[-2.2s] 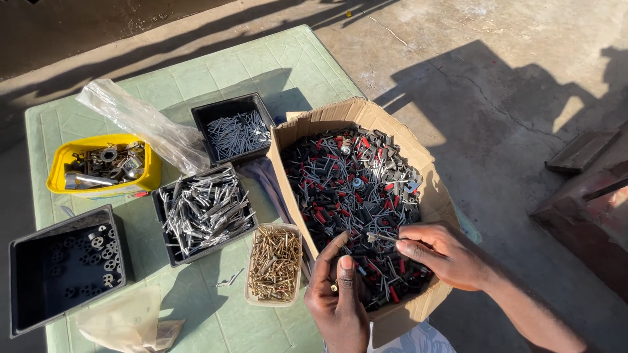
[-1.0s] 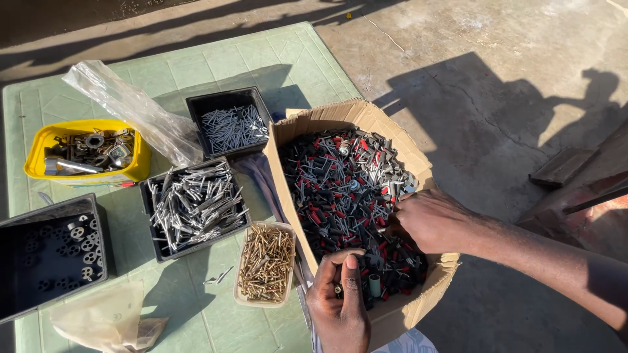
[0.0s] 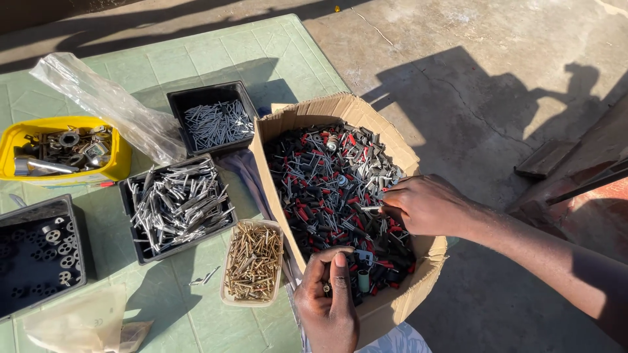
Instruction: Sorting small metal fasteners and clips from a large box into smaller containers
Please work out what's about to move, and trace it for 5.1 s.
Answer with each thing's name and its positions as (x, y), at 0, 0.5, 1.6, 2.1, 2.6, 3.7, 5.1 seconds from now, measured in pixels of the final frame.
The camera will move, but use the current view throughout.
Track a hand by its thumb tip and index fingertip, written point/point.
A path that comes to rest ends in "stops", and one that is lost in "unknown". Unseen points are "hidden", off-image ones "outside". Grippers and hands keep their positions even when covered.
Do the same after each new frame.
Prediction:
left hand: (336, 257)/(351, 254) (336, 257)/(351, 254) (336, 257)/(352, 254) (337, 258)/(352, 255) (353, 255)/(361, 253) (347, 259)/(358, 255) (348, 253)/(349, 277)
right hand: (399, 207)/(406, 215) (421, 218)/(420, 219) (417, 204)/(409, 208) (428, 216)/(431, 222) (397, 237)/(406, 238) (419, 230)/(422, 230) (362, 268)/(372, 273)

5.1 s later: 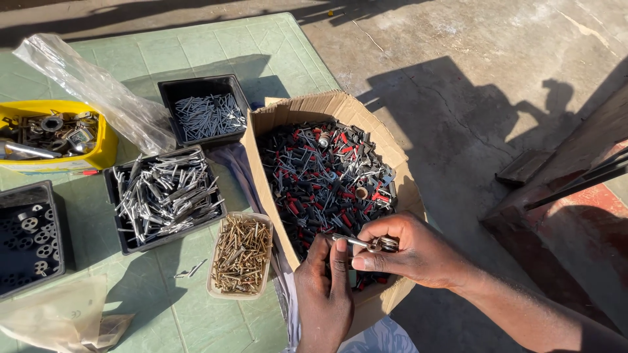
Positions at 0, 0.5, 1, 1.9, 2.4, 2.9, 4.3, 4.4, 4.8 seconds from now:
pale green plastic tube: (351, 278) (351, 278) (351, 278) (351, 278) (351, 278) (351, 278) (350, 199) (352, 197) (361, 192)
left hand: (339, 243)/(339, 267) (308, 251)/(313, 286) (315, 252)/(317, 287) (314, 254)/(323, 287) (312, 251)/(319, 285) (311, 231)/(333, 248) (307, 248)/(313, 284) stops
right hand: (353, 258)/(362, 264) (392, 256)/(396, 262) (390, 206)/(371, 210) (351, 275)/(362, 263) (355, 270)/(365, 262) (359, 230)/(341, 227) (357, 198)/(374, 213) (369, 228)/(361, 228) (351, 196)/(364, 208)

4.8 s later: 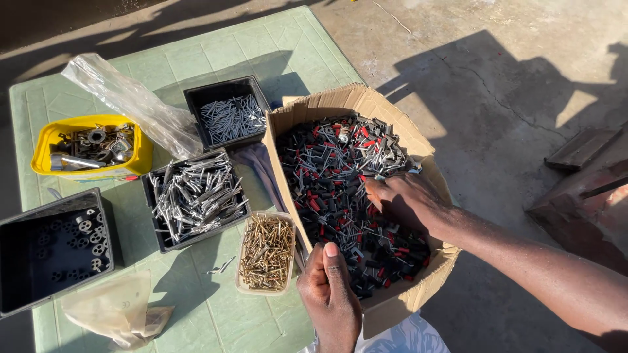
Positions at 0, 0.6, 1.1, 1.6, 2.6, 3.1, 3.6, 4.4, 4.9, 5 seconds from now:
handful of brass screws: hidden hidden hidden (332, 264) (327, 259) (320, 263) (316, 265) (341, 259) (324, 271) (321, 269)
pale green plastic tube: (385, 189) (398, 182) stops
left hand: (328, 247)/(335, 283) (328, 248)/(333, 283) (329, 247)/(334, 282) (317, 232)/(338, 249) (310, 231)/(330, 261) (302, 234)/(323, 260) (299, 235)/(320, 261) (313, 231)/(340, 234) (309, 234)/(329, 261) (308, 234)/(327, 263)
right hand: (375, 193)/(389, 204) (408, 209)/(399, 210) (370, 241)/(374, 237) (366, 223)/(366, 224) (365, 242)/(376, 246) (371, 246)/(378, 249) (381, 240)/(382, 243) (372, 239)/(363, 228) (374, 251)/(376, 255) (373, 251)/(374, 256)

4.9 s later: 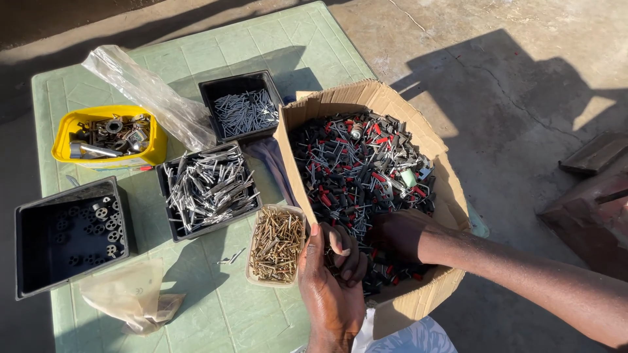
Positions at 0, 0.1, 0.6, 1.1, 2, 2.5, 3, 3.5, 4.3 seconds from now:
handful of brass screws: (333, 262) (330, 260) (332, 262) (333, 263) (336, 261) (337, 264) (322, 265) (319, 265) (317, 262)
left hand: (319, 226)/(338, 252) (318, 225)/(336, 254) (320, 225)/(338, 254) (320, 226)/(339, 254) (325, 225)/(342, 251) (326, 226)/(342, 251) (312, 228)/(327, 253) (307, 228)/(321, 252) (306, 227)/(320, 251)
right hand: (381, 247)/(384, 250) (380, 246)/(381, 251) (380, 247)/(383, 247) (382, 255)/(387, 255) (413, 224)/(416, 228) (390, 235)/(384, 227) (375, 274)/(374, 266) (373, 277)/(377, 266) (383, 263)/(387, 264)

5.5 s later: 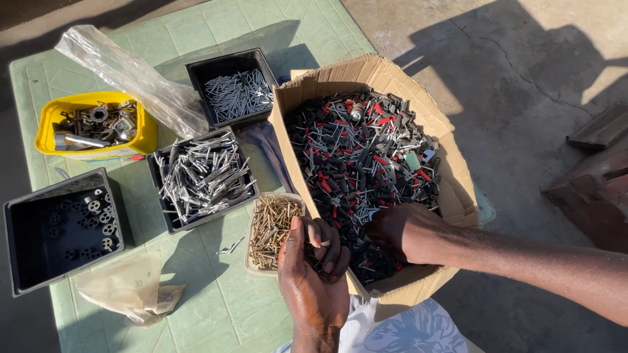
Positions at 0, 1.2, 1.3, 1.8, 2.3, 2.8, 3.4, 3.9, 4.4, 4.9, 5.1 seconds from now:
handful of brass screws: (313, 255) (306, 258) (304, 260) (301, 256) (302, 252) (299, 259) (289, 260) (320, 247) (238, 291) (256, 241) hidden
left hand: (299, 221)/(315, 245) (293, 223)/(310, 249) (290, 223)/(308, 249) (289, 222)/(306, 247) (291, 219)/(307, 245) (284, 223)/(302, 249) (275, 224)/(294, 249) (290, 224)/(318, 222) (203, 271)/(239, 269) (211, 213)/(255, 189) (211, 222)/(251, 185)
right hand: (385, 244)/(387, 243) (377, 264)/(389, 258) (381, 257)/(391, 256) (390, 251)/(398, 253) (373, 247)/(369, 245) (378, 251)/(388, 246) (388, 243)/(389, 247) (353, 237)/(333, 221) (422, 238)/(413, 219) (384, 247)/(377, 244) (382, 249)/(375, 244)

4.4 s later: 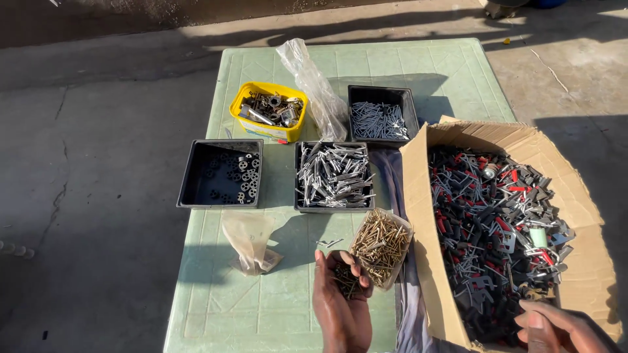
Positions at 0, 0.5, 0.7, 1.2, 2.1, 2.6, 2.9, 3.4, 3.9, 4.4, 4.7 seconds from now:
handful of brass screws: (344, 278) (378, 244) hidden hidden hidden hidden hidden hidden hidden hidden hidden
left hand: (321, 249)/(352, 261) (359, 205)/(387, 201) (357, 211)/(387, 196) (361, 219)/(379, 195) (507, 348)/(487, 335) (512, 325)/(503, 296) (510, 281)/(500, 262) (472, 254)/(470, 266) (453, 262)/(432, 218) (456, 259)/(434, 219) (460, 258)/(435, 219)
right hand: (525, 319)/(514, 296) (498, 304)/(489, 298) (495, 305)/(487, 297) (486, 310)/(482, 298) (538, 263)/(543, 274) (506, 265)/(508, 265) (506, 290)/(496, 278) (497, 286)/(490, 286) (485, 319)/(505, 318) (499, 279)/(496, 285) (476, 292)/(472, 293)

